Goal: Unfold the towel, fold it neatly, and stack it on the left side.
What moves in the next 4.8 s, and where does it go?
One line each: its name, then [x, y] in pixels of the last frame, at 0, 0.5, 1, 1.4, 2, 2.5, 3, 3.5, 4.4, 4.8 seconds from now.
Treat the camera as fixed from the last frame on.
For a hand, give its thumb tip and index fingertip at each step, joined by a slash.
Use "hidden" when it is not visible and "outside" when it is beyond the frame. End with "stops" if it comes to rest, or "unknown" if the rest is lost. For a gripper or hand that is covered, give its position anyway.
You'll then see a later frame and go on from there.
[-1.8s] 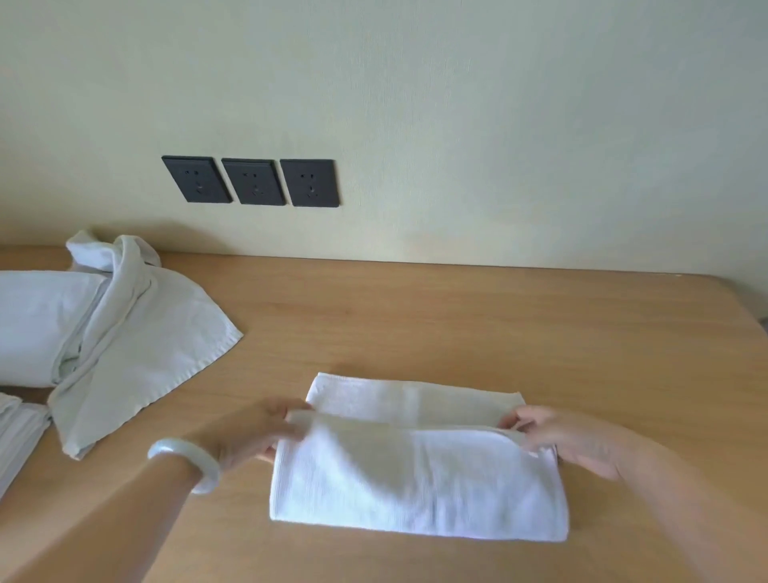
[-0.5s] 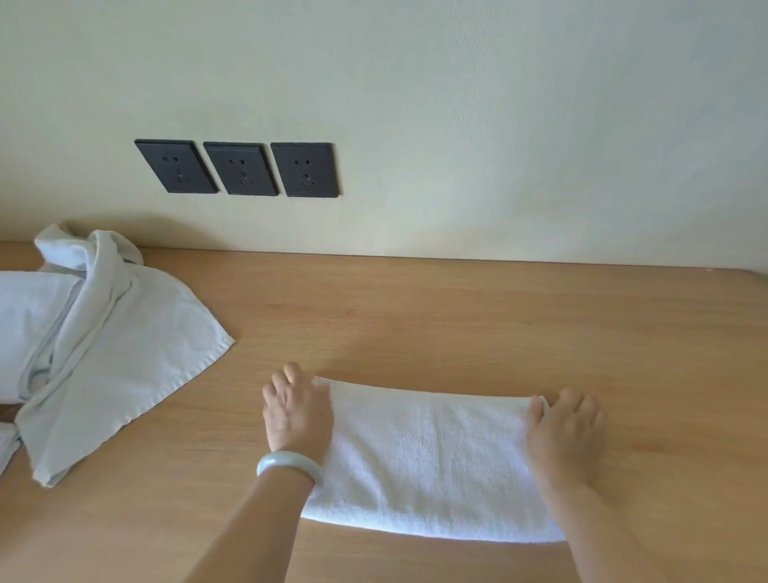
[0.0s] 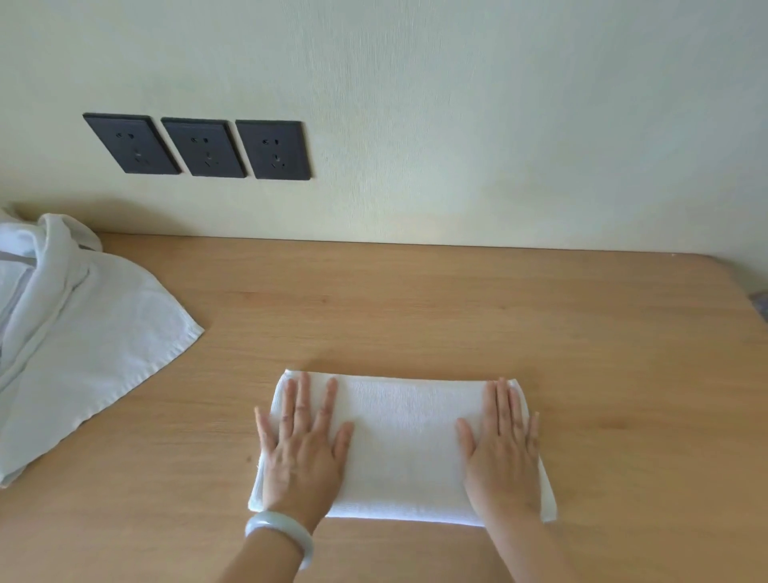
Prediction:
white hand towel: [402, 448] [410, 446] [399, 444] [406, 448] [399, 451] [400, 447] [396, 447] [402, 446] [399, 458] [286, 390]
left hand: [343, 423]/[325, 384] [281, 445]/[265, 411] [248, 500]/[254, 514] [271, 466]/[261, 443] [490, 469]/[500, 430] [507, 454]/[514, 410] [501, 452]/[513, 407] [326, 422]/[307, 384] [280, 434]/[287, 436] [104, 376]/[123, 381]
right hand: [467, 418]/[497, 389] [371, 412]/[377, 379] [280, 419]/[283, 381] [297, 418]/[301, 374] [577, 489]/[568, 489] [551, 479]/[556, 491] [548, 445]/[540, 435] [478, 416]/[491, 380] [499, 407]/[499, 420] [413, 306]/[433, 332]

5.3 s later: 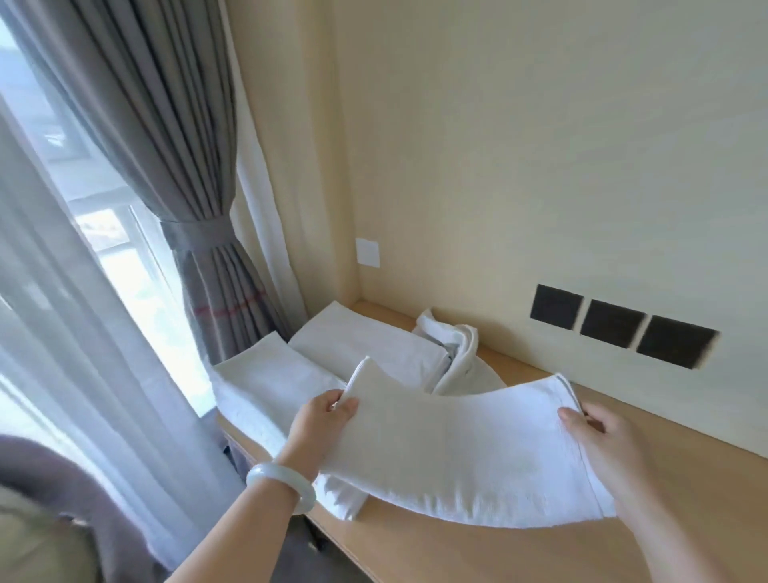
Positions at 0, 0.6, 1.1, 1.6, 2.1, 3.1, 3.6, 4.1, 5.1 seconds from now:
white hand towel: [462, 454] [330, 426] [339, 418] [344, 421] [343, 415] [333, 424] [326, 418] [306, 395] [306, 395]
white hand towel: [462, 358] [462, 358] [462, 358] [462, 358] [462, 358] [462, 358] [462, 358] [462, 358] [473, 397]
left hand: [355, 400]/[359, 411] [233, 354]/[233, 366] [245, 344]/[249, 350] [228, 359]/[237, 350] [225, 361]/[238, 345] [265, 364]/[283, 343] [268, 356]/[294, 347] [369, 386]/[382, 363] [456, 389]/[456, 367]
right hand: [561, 413]/[566, 433] [389, 389]/[387, 395] [363, 414]/[355, 418] [354, 438]/[354, 448] [349, 430]/[346, 438] [299, 387]/[340, 378] [303, 390]/[348, 381] [390, 393]/[423, 385] [479, 433]/[487, 409]

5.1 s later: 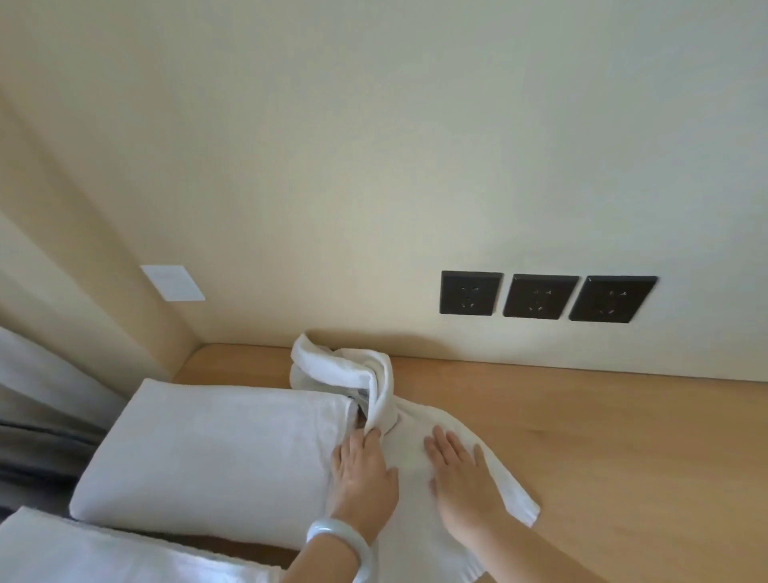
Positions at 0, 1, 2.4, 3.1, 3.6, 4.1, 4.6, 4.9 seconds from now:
white hand towel: [414, 457] [703, 530] [680, 565] outside outside outside outside outside
left hand: [389, 460]/[377, 421] outside/[751, 474] outside/[606, 565] [743, 346]/[735, 352] unknown
right hand: [434, 495]/[432, 451] outside outside outside unknown

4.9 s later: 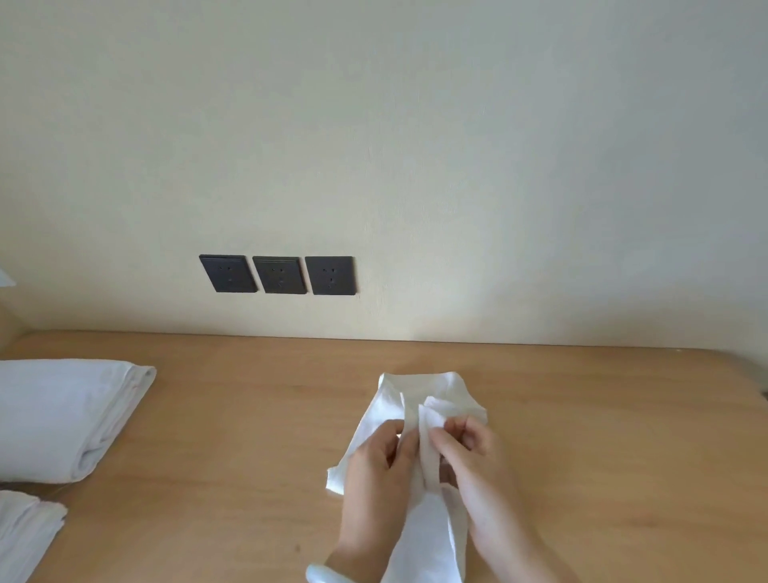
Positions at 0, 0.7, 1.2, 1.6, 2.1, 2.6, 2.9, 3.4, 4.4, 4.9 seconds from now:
white hand towel: [418, 469] [415, 454] [418, 459] [438, 431] [425, 363] [424, 318] [411, 356] [406, 462] [409, 483] [402, 459]
left hand: [412, 430]/[427, 446] [425, 440]/[436, 402] [427, 452]/[448, 416] [339, 469]/[354, 454] [265, 252]/[278, 243] [284, 223]/[282, 215] [275, 377]/[272, 366] outside/[287, 575] [315, 531]/[299, 498] [347, 464]/[338, 432]
right hand: [432, 436]/[436, 444] [443, 408]/[436, 409] [435, 402]/[441, 413] [566, 325]/[567, 333] [645, 236]/[645, 235] [590, 243]/[591, 240] [569, 393]/[567, 386] [534, 563]/[534, 557] [469, 527]/[488, 497] [429, 447]/[437, 422]

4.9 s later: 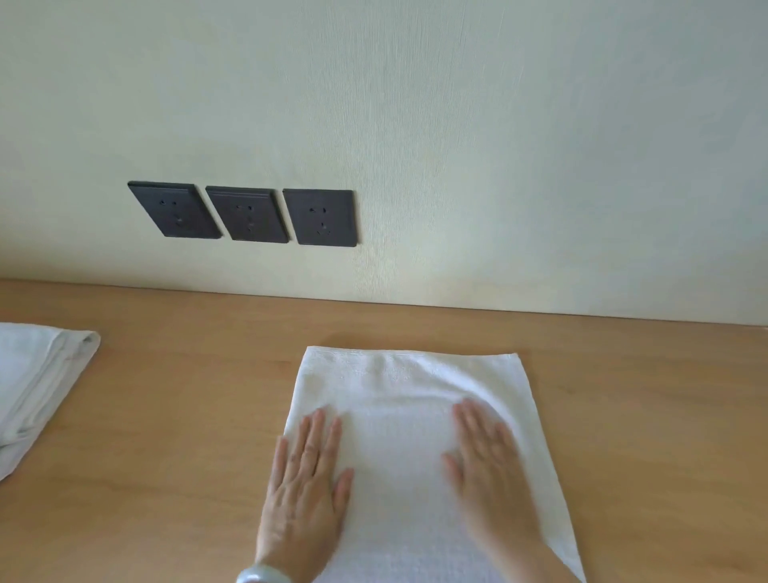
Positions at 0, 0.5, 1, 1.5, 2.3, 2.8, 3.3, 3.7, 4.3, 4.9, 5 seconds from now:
white hand towel: [414, 463] [418, 449] [411, 446] [426, 448] [412, 470] [412, 494] [415, 507] [417, 490] outside [425, 560] [425, 558]
left hand: [342, 469]/[332, 424] [366, 398]/[359, 365] [334, 386]/[315, 353] [351, 376]/[315, 341] [317, 526]/[294, 476] [339, 545]/[319, 489] outside/[319, 515] outside outside [284, 460]/[289, 475] [293, 460]/[298, 476]
right hand: [449, 450]/[459, 413] [399, 407]/[400, 376] [475, 374]/[500, 348] [493, 378]/[514, 346] [275, 392]/[294, 347] [363, 515]/[380, 462] outside/[541, 528] outside outside [553, 484]/[544, 485] [536, 481]/[530, 488]

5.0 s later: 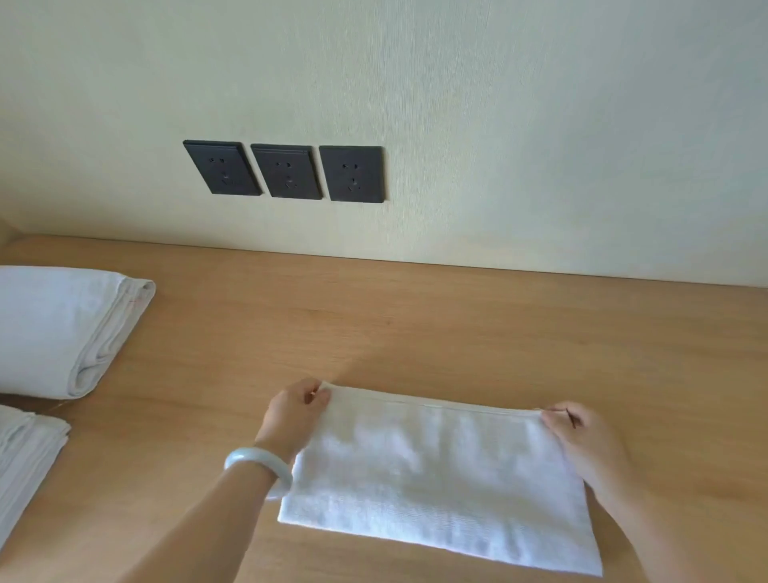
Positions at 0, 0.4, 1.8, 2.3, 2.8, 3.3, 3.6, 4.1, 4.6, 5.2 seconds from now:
white hand towel: [442, 472] [443, 473] [434, 469] [414, 452] [420, 445] [416, 448] [419, 447] [420, 448] [430, 444] [425, 441]
left hand: [326, 389]/[331, 402] [323, 380]/[323, 401] [284, 482]/[278, 474] [268, 461]/[267, 434] [342, 427]/[339, 384] [514, 469]/[523, 429] [522, 465]/[533, 423] [523, 461]/[533, 416] [348, 416]/[337, 379] [310, 425]/[282, 400]
right hand: [545, 415]/[539, 420] [552, 413]/[549, 419] [306, 416]/[321, 384] [298, 406]/[308, 364] [466, 438]/[475, 402] [583, 521]/[577, 519] [578, 508]/[570, 493] [582, 464]/[575, 461] [501, 410]/[510, 375] [533, 416]/[557, 383]

